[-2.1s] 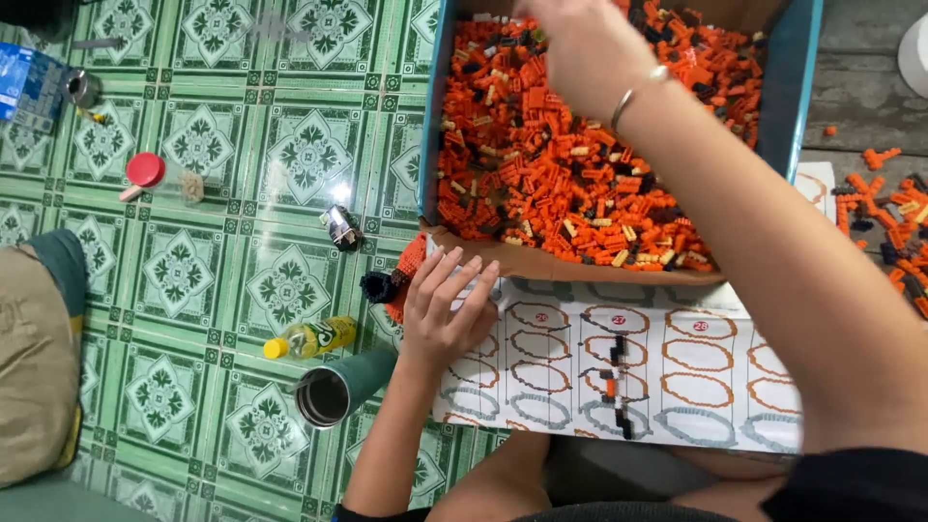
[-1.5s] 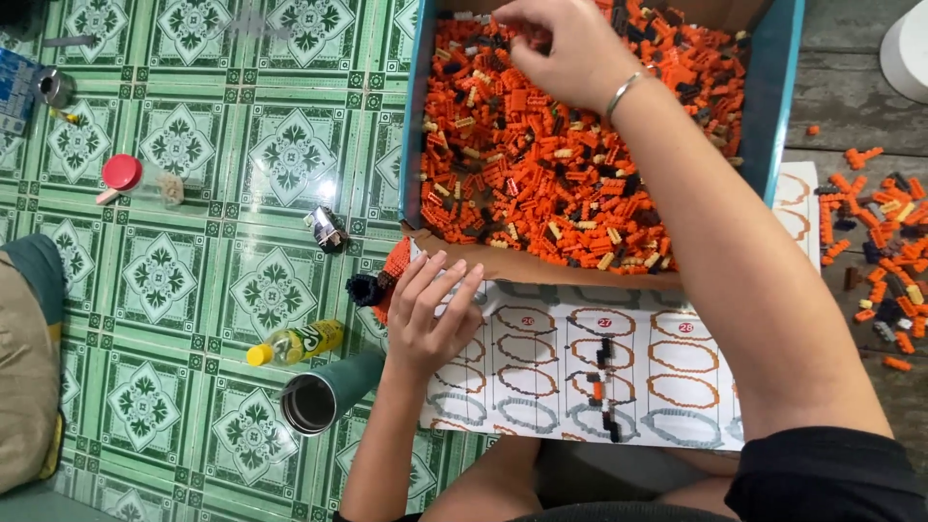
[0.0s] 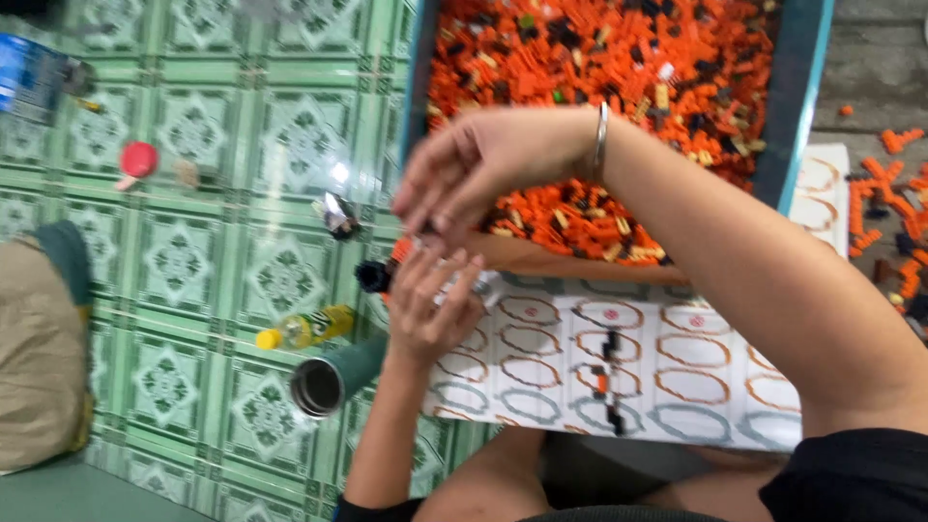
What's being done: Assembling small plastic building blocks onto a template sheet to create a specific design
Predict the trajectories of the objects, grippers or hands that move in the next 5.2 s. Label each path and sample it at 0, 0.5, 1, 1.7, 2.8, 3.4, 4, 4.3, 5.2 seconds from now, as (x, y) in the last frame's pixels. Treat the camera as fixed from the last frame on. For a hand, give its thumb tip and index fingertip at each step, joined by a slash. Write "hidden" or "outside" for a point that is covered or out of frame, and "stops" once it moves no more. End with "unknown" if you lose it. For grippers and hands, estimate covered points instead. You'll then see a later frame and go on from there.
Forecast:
black, white and orange block strip: (605, 383) (605, 383) (626, 368) (616, 381) (627, 362) (630, 358) (630, 358) (616, 368) (604, 391)
small black brick: (429, 229) (632, 357) (662, 349) (654, 341) (663, 349) (652, 349) (645, 348) (631, 343) (624, 342)
left hand: (469, 280)/(479, 263) (460, 284)/(464, 256) (606, 380)/(604, 346) (613, 371)/(604, 328) (593, 371)/(595, 338) (597, 368)/(596, 336) (596, 371)/(598, 338) (598, 372)/(601, 341) (616, 135)/(618, 103)
right hand: (446, 224)/(400, 211) (661, 391)/(642, 364) (660, 363)/(660, 339) (651, 355)/(651, 324) (652, 356)/(655, 336) (646, 357)/(641, 338) (639, 359)/(633, 336) (629, 354)/(624, 336) (795, 227)/(788, 217)

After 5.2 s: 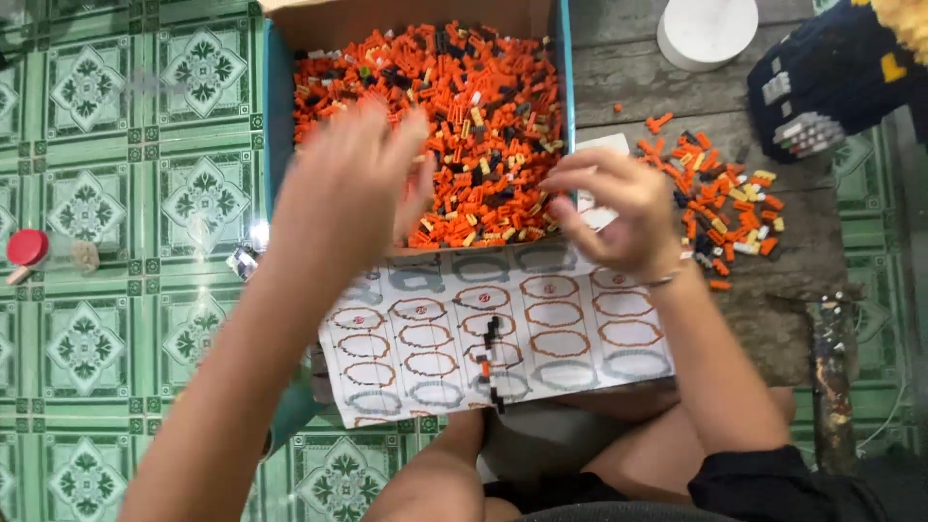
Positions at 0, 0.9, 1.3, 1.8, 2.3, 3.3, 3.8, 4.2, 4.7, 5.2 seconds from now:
left hand: (416, 146)/(407, 123) (458, 198)/(462, 157) (371, 157)/(371, 132) (358, 62)/(360, 34) (320, 85)/(349, 85) (312, 116)/(315, 33) (357, 161)/(363, 84) (289, 56)/(283, 65) (300, 57)/(297, 59) (462, 280)/(461, 252)
right hand: (551, 195)/(549, 189) (540, 211)/(536, 199) (542, 211)/(540, 203) (539, 203)/(542, 202) (540, 201)/(544, 199) (544, 203)/(547, 200) (545, 203)/(547, 200) (547, 203)/(549, 201) (541, 201)/(543, 199) (492, 273)/(505, 228)

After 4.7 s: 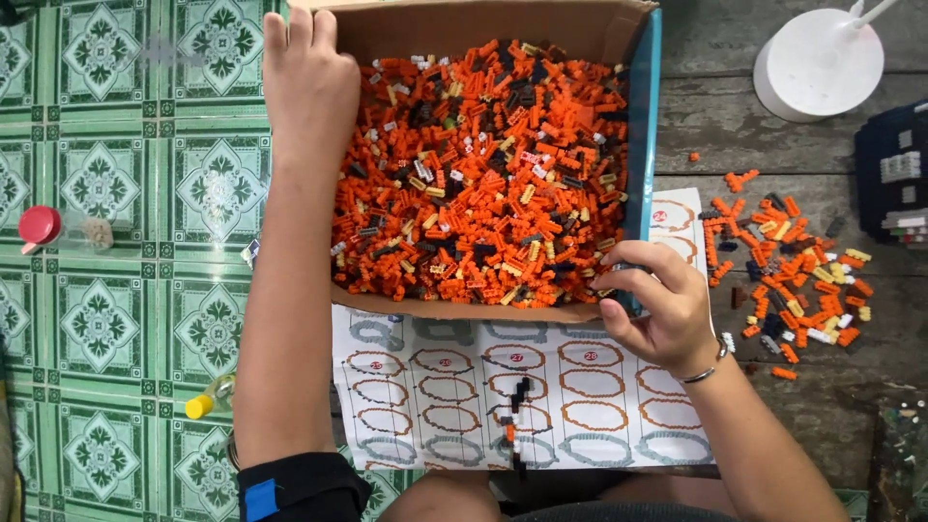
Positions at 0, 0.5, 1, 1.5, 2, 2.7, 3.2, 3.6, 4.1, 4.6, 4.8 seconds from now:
small black brick: hidden (523, 401) (544, 456) (539, 437) (548, 442) hidden hidden hidden hidden hidden hidden
left hand: (330, 74)/(326, 77) (513, 415)/(516, 388) (523, 493)/(508, 438) (506, 458)/(503, 422) (490, 489)/(484, 448) (421, 366)/(388, 314) (420, 355)/(396, 328) (418, 356)/(396, 328) (408, 355)/(390, 325) stops
right hand: (599, 296)/(599, 288) (542, 391)/(568, 363) (548, 459)/(550, 451) (544, 455)/(537, 431) (560, 455)/(551, 436) (403, 202)/(383, 180) (376, 171)/(375, 168) (458, 79)/(464, 59) (388, 137)/(417, 103) (326, 265)/(318, 231) (327, 265)/(312, 226)

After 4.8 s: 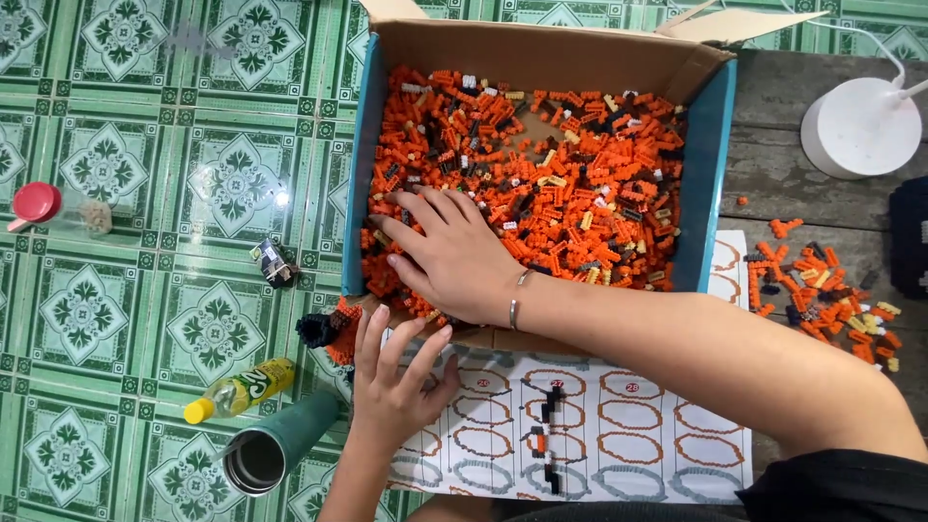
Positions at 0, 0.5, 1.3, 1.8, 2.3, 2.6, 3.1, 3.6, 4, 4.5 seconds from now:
small black brick: hidden hidden hidden hidden hidden hidden (541, 499) (564, 465) (567, 457) (549, 480)
left hand: (448, 356)/(446, 330) (450, 357)/(445, 328) (450, 358)/(444, 327) (448, 358)/(443, 329) (449, 360)/(440, 330) (448, 356)/(444, 329) (459, 372)/(439, 350) (544, 478)/(550, 451) (541, 472)/(548, 449) (541, 456)/(545, 434)
right hand: (394, 257)/(382, 217) (396, 222)/(392, 211) (583, 90)/(579, 93) (566, 99)/(574, 96) (538, 124)/(546, 105) (473, 325)/(454, 312) (557, 490)/(552, 464) (585, 460)/(572, 435) (582, 447)/(576, 433) (566, 486)/(561, 467)

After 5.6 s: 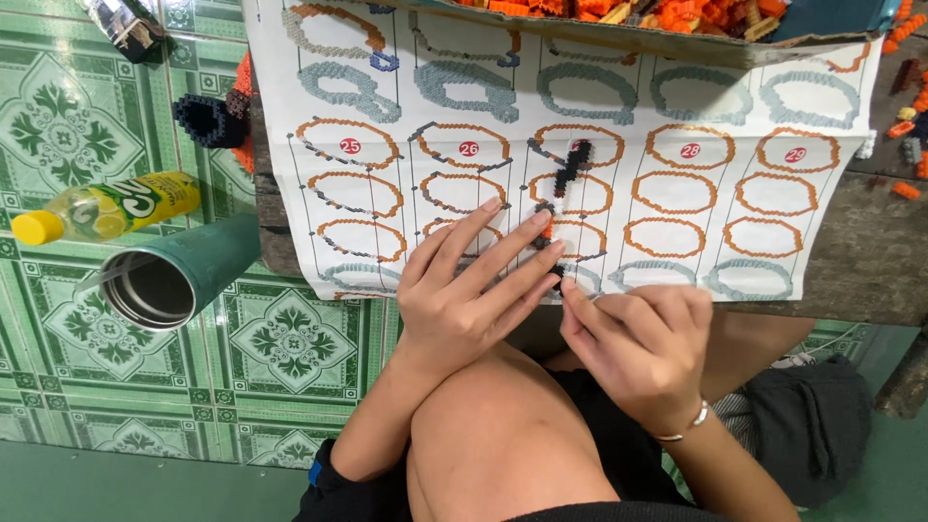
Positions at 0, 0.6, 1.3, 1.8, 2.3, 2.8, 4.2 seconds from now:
black, white and orange block strip: (551, 220) (552, 253) (574, 254) (573, 260) stops
small black brick: (560, 287) (623, 242) stops
left hand: (546, 263)/(560, 235) (535, 290)/(548, 285) (415, 280)/(340, 241) (417, 286)/(365, 265) (410, 289)/(378, 273) (410, 289)/(378, 272) (417, 289)/(358, 259)
right hand: (579, 291)/(571, 285) (628, 264)/(626, 237) (661, 241)/(661, 205) (635, 266)/(644, 223) (637, 264)/(640, 235) (639, 262)/(646, 240) (633, 258)/(636, 231)

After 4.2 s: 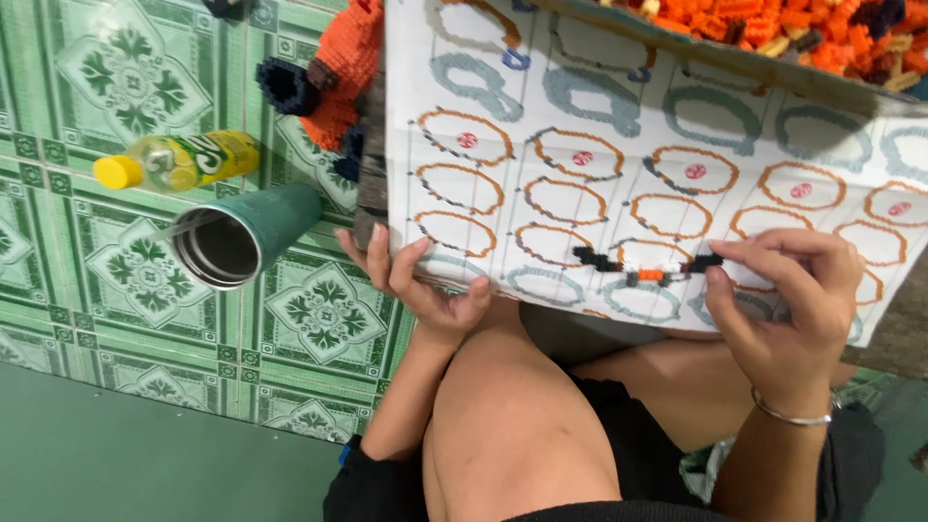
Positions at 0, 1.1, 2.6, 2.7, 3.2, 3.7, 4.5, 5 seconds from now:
black, white and orange block strip: (650, 273) (642, 277) (677, 249) (666, 251) (654, 249) (654, 246) (643, 257) (646, 255)
tiny dark brick: hidden hidden hidden (766, 268) (736, 267) (720, 271) (730, 272) (730, 270)
left hand: (483, 280)/(427, 242) (454, 283)/(448, 263) (718, 280)/(730, 270) (698, 283)/(711, 276) (672, 272)/(702, 262) (669, 266)/(700, 257) (682, 280)/(705, 263) (686, 279)/(709, 262)
right hand: (712, 275)/(724, 248) (703, 284)/(722, 253) (789, 287)/(816, 280) (766, 270)/(782, 268) (735, 285)/(750, 261) (726, 283)/(741, 267) (734, 269)/(743, 269) (730, 267)/(743, 266)

